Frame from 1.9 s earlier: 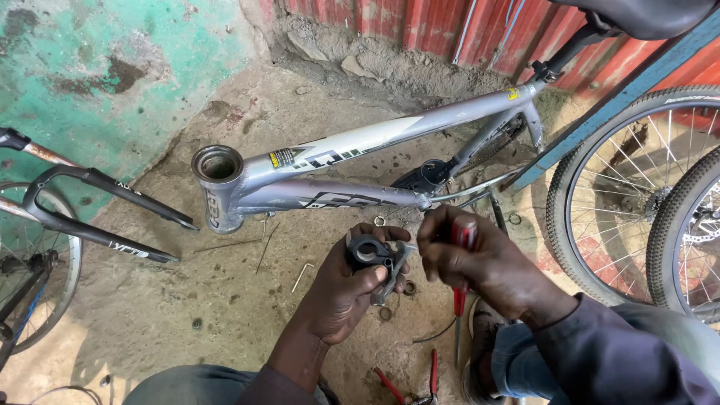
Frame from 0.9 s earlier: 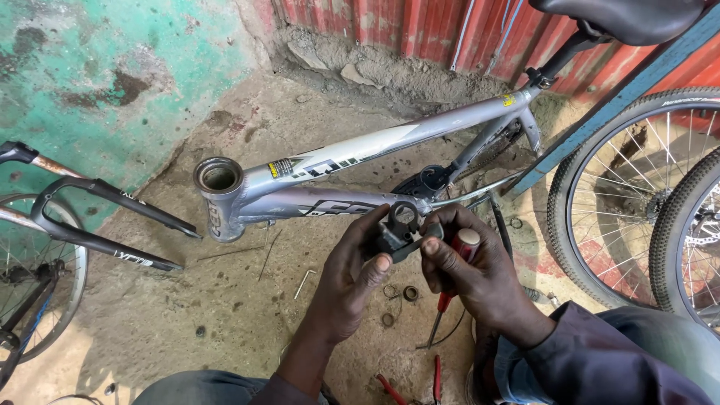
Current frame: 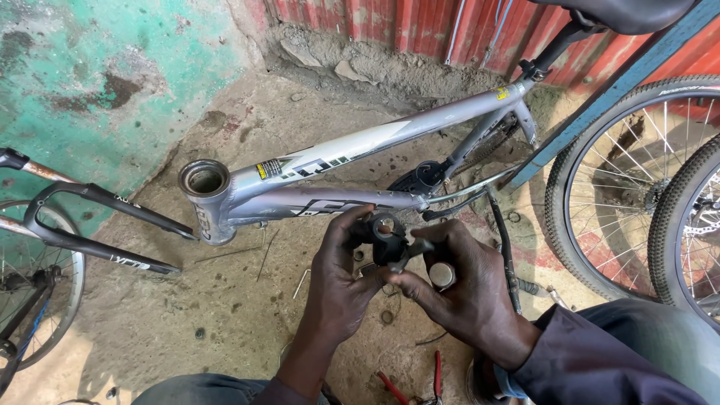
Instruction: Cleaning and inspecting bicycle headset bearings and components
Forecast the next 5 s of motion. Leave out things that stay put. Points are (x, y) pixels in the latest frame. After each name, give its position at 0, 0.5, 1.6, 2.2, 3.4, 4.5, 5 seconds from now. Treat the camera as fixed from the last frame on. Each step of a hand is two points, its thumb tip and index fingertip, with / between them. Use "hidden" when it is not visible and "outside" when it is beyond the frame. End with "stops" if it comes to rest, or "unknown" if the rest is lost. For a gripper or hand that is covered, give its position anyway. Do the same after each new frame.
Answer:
black and grey gear shifter: (389, 242) (385, 252) (380, 265) (375, 263) (370, 260) (368, 261) (363, 254)
red-handled screwdriver: (442, 277) (443, 272) (446, 275) (433, 246) (448, 297) (443, 298) (438, 317)
left hand: (401, 275)/(373, 207) (404, 281)/(379, 222) (402, 298)/(383, 253) (395, 294)/(374, 244) (381, 270)/(364, 234) (375, 266)/(367, 235) (372, 255)/(361, 228)
right hand: (391, 285)/(419, 237) (386, 310)/(426, 216) (383, 311)/(416, 224) (401, 258)/(397, 253) (418, 312)/(409, 287) (387, 335)/(404, 245) (384, 303)/(403, 284)

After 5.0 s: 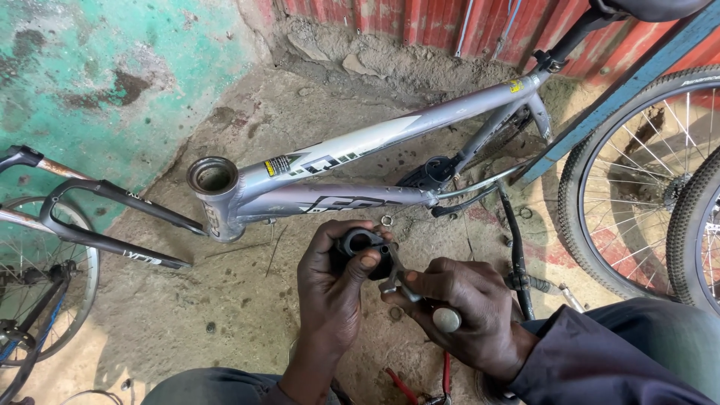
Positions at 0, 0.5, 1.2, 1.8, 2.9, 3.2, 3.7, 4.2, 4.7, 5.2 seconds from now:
black and grey gear shifter: (369, 254) (369, 266) (375, 268) (351, 261) (383, 280) (367, 276) (375, 275) (371, 293) (379, 303) (375, 296)
red-handled screwdriver: (447, 318) (457, 296) (455, 302) (424, 277) (410, 276) (406, 275) (398, 326) (401, 324) (395, 324) (397, 342)
left hand: (379, 256)/(367, 227) (378, 271)/(374, 247) (386, 273)/(382, 247) (297, 236)/(329, 231) (421, 350)/(376, 252) (399, 345)/(359, 247) (399, 326)/(335, 231) (330, 268)/(375, 282) (322, 270)/(384, 292) (318, 265)/(378, 285)
right hand: (392, 304)/(410, 285) (396, 326)/(429, 226) (393, 328)/(424, 234) (396, 280)/(401, 282) (381, 288)/(388, 277) (381, 283)/(390, 280) (382, 296)/(379, 278) (371, 307)/(371, 289) (367, 298)/(375, 294) (381, 277)/(376, 279)

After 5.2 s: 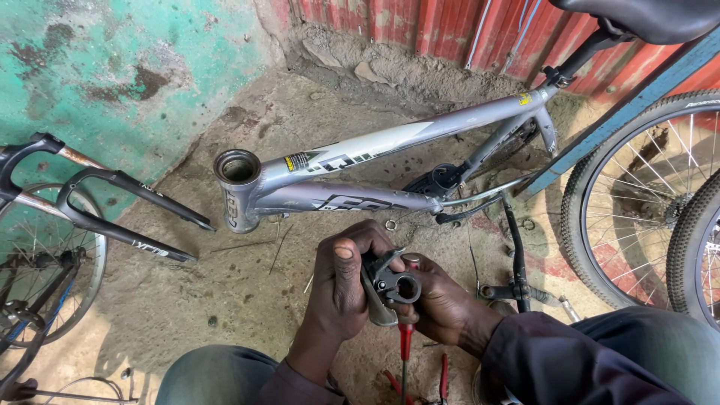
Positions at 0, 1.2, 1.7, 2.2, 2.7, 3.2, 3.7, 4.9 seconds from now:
black and grey gear shifter: (388, 287) (395, 282) (379, 266) (392, 276) (387, 271) (394, 237) (418, 217) (369, 234)
red-handled screwdriver: (405, 335) (399, 345) (468, 257) (446, 281) (452, 271) (433, 316) (431, 314) (466, 264)
left hand: (343, 248)/(393, 274) (364, 250)/(399, 268) (354, 228)/(374, 242) (384, 236)/(386, 253) (374, 228)/(382, 249) (343, 224)/(373, 230) (398, 240)/(391, 235) (388, 229)/(379, 205)
right hand: (391, 272)/(387, 274) (393, 282)/(386, 281) (417, 263)/(414, 251) (402, 286)/(403, 276) (422, 268)/(427, 251) (417, 247)/(416, 268) (432, 232)/(421, 250) (445, 240)/(442, 225)

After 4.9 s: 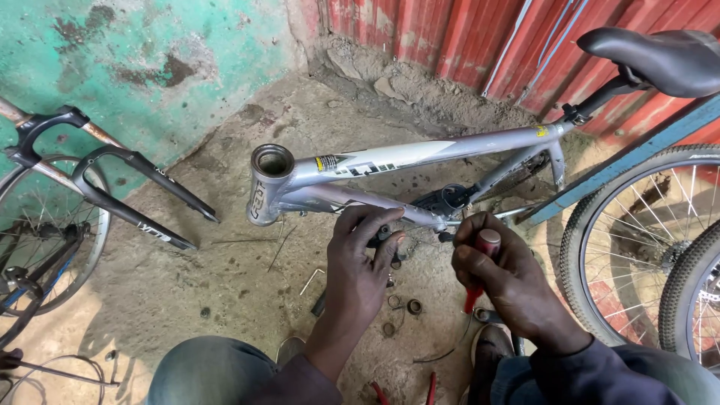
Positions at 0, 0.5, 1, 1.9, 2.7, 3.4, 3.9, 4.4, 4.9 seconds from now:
black and grey gear shifter: (386, 242) (392, 246) (393, 248) (392, 248) (398, 253) (397, 254) (410, 258) (411, 263) (388, 262)
red-handled screwdriver: (477, 281) (456, 284) (466, 286) (467, 283) (473, 282) (466, 278) (471, 268) (456, 278) (466, 286)
small black cap: hidden (445, 234) (445, 234) (445, 239) (455, 243) (442, 246) (428, 253) hidden hidden
left hand: (404, 239)/(399, 215) (408, 246)/(407, 220) (414, 240)/(414, 220) (411, 242)/(413, 222) (418, 244)/(420, 224) (418, 246)/(418, 227) (418, 258)/(424, 235) (416, 260)/(423, 239) (371, 236)/(374, 233)
right hand: (459, 256)/(457, 241) (466, 260)/(453, 235) (456, 250)/(460, 240) (448, 246)/(447, 235) (456, 248)/(458, 239) (449, 249)/(445, 238) (429, 259)/(428, 250) (423, 265)/(424, 255) (456, 245)/(458, 235)

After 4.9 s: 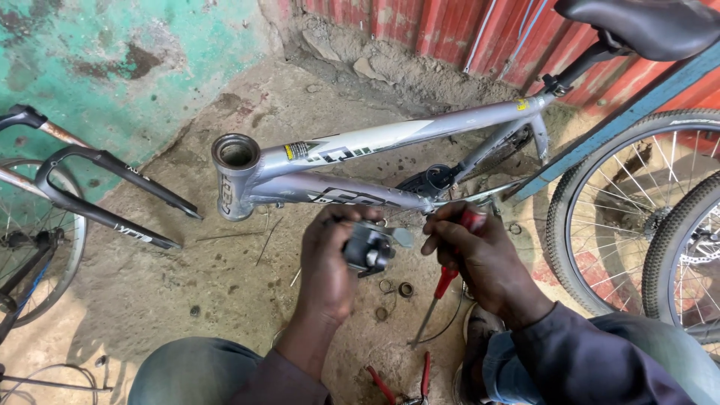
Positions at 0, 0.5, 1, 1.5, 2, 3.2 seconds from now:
black and grey gear shifter: (369, 249) (371, 248) (324, 242) (378, 258) (362, 275) (367, 247)
red-handled screwdriver: (450, 268) (431, 253) (460, 231) (440, 245) (434, 263) (442, 251)
left hand: (350, 223)/(353, 220) (346, 229)/(350, 222) (297, 215)/(301, 215) (391, 234)/(397, 232) (384, 241)/(384, 250) (317, 203)/(375, 205)
right hand: (439, 227)/(440, 217) (390, 252)/(404, 250) (425, 236)/(434, 238) (415, 247)/(411, 249) (394, 272)/(396, 278) (404, 275)/(409, 243)

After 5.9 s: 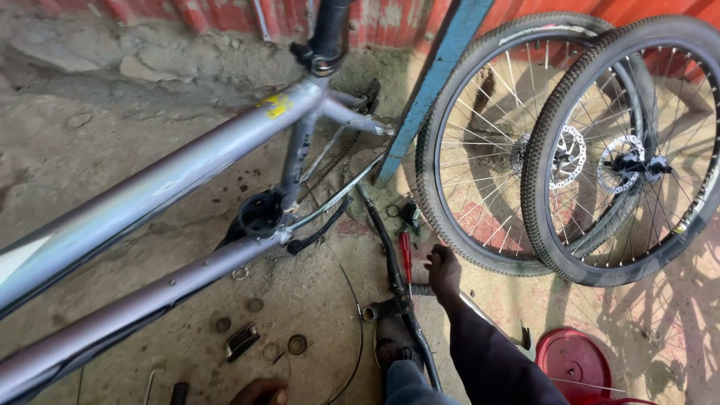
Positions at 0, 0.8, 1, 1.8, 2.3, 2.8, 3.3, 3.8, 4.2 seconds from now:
thin black cable: (361, 343) (361, 343) (361, 343) (348, 343) (331, 358) outside (179, 392) (265, 382) (286, 392)
left hand: (283, 397)/(285, 390) outside outside outside outside outside/(100, 400) outside (231, 396)/(252, 383) (213, 335)/(229, 331)
right hand: (435, 256)/(433, 248) (309, 335)/(311, 326) (341, 331)/(349, 317) (337, 344)/(352, 336) (321, 330)/(321, 329) (260, 390)/(263, 393) outside (216, 364)/(202, 382) outside

